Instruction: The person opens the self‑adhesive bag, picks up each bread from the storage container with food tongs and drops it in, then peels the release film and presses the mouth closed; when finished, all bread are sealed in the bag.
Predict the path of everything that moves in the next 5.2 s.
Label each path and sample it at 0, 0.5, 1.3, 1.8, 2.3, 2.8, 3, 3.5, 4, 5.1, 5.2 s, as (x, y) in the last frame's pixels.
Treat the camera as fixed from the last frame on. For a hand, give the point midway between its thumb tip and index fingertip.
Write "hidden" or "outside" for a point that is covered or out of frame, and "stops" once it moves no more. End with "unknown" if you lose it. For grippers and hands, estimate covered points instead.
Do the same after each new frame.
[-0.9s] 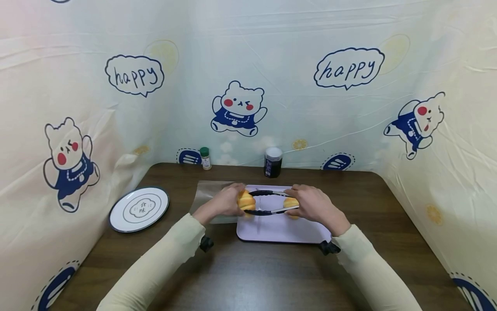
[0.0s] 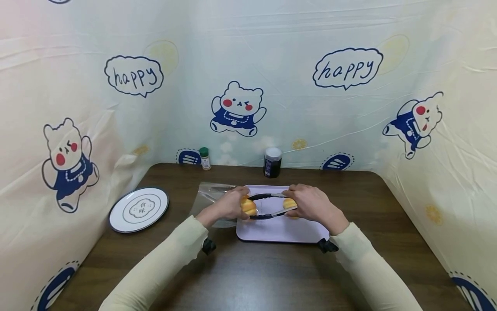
metal tongs with black tips: (276, 206) (276, 208) (273, 204) (273, 205) (272, 207) (271, 205) (271, 202) (271, 201) (276, 202) (320, 205) (321, 206)
right hand: (278, 206) (279, 210) (276, 205) (276, 207) (275, 209) (274, 207) (274, 204) (274, 205) (280, 204) (322, 208) (323, 208)

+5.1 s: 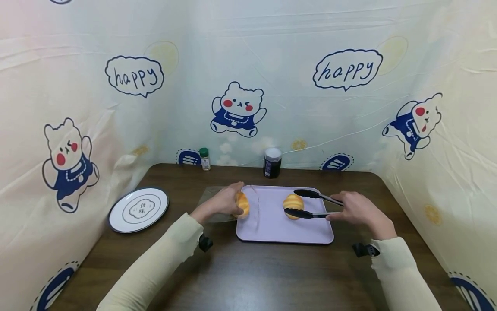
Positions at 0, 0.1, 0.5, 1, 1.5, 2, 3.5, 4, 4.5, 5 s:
metal tongs with black tips: (320, 206) (321, 207) (321, 207) (317, 206) (304, 203) (288, 204) (284, 199) (279, 200) stops
golden striped croissant: (294, 206) (294, 206) (293, 206) (287, 205) (271, 203) (254, 206) (252, 201) stops
right hand: (322, 208) (323, 209) (324, 211) (320, 208) (307, 204) (292, 205) (287, 200) (282, 201) (280, 201) (279, 198)

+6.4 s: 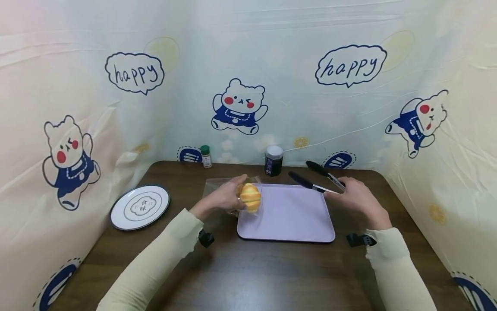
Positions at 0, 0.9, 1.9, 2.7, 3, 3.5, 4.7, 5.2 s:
metal tongs with black tips: (325, 181) (346, 195) (348, 203) (355, 205) stops
clear self-adhesive plastic bag: (231, 195) hidden (233, 196) (241, 190) (243, 191) (245, 191) (249, 193) (246, 196)
golden striped croissant: (239, 200) hidden (237, 196) (242, 191) (243, 191) (245, 191) (247, 197) (250, 199)
golden striped croissant: (251, 197) hidden (250, 196) (254, 190) (256, 189) stops
right hand: (325, 189) (349, 202) (349, 217) (325, 192) (305, 194) (271, 204) (262, 204) (267, 196)

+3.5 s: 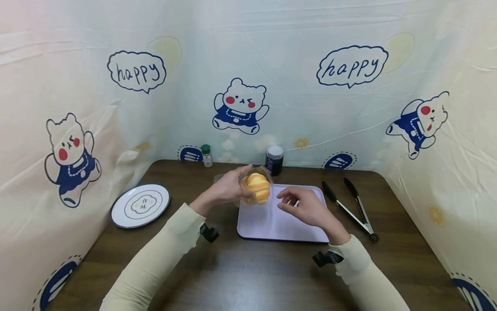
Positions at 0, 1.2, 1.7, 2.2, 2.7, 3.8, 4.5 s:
clear self-adhesive plastic bag: (245, 190) (250, 192) (247, 195) (251, 196) (259, 194) (265, 189) (258, 177)
golden striped croissant: (245, 190) (248, 196) (251, 198) (253, 196) (257, 194) (260, 194) (254, 182)
golden striped croissant: (259, 187) (260, 189) (261, 187) (262, 182) (266, 180) (273, 178) (267, 164)
left hand: (247, 180) (244, 175) (241, 172) (239, 172) (235, 167) (243, 173) (237, 156)
right hand: (271, 203) (262, 203) (268, 196) (275, 187) (285, 177) (292, 169) (279, 186)

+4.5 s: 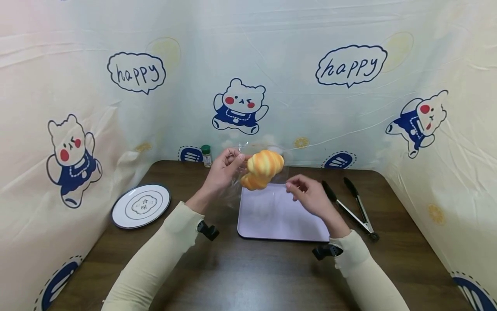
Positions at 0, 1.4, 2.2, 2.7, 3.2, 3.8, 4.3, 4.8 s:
clear self-adhesive plastic bag: (257, 177) (253, 175) (270, 175) (269, 178) (269, 180) (271, 180) stops
golden striped croissant: (253, 181) (249, 187) (272, 189) (273, 190) (270, 191) (274, 193) (269, 196) (273, 194)
golden striped croissant: (266, 164) (259, 165) (270, 166) (268, 168) (269, 169) (270, 170) (270, 173) (277, 170)
left hand: (236, 157) (229, 152) (237, 160) (242, 162) stops
right hand: (278, 185) (269, 172) (282, 165) (280, 167) (279, 167) (282, 168) (282, 170) (291, 165)

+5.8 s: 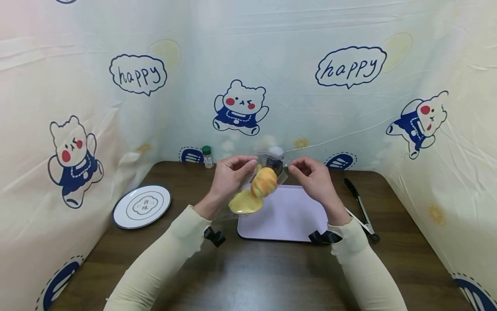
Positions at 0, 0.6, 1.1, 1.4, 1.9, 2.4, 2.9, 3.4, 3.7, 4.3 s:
golden striped croissant: (264, 182) (268, 188) (268, 194) (268, 196) (268, 195) (269, 197) (270, 199) (269, 195) (267, 192) (261, 184)
thin release film strip: hidden hidden hidden hidden hidden hidden hidden (271, 162) (276, 157) (297, 149)
left hand: (249, 161) (252, 162) (254, 166) (254, 167) (255, 167) (256, 169) (257, 169) (253, 166) (247, 162) (233, 156)
right hand: (282, 167) (257, 162) (254, 164) (254, 164) (258, 162) (257, 164) (260, 163) (269, 154) (282, 147) (313, 147)

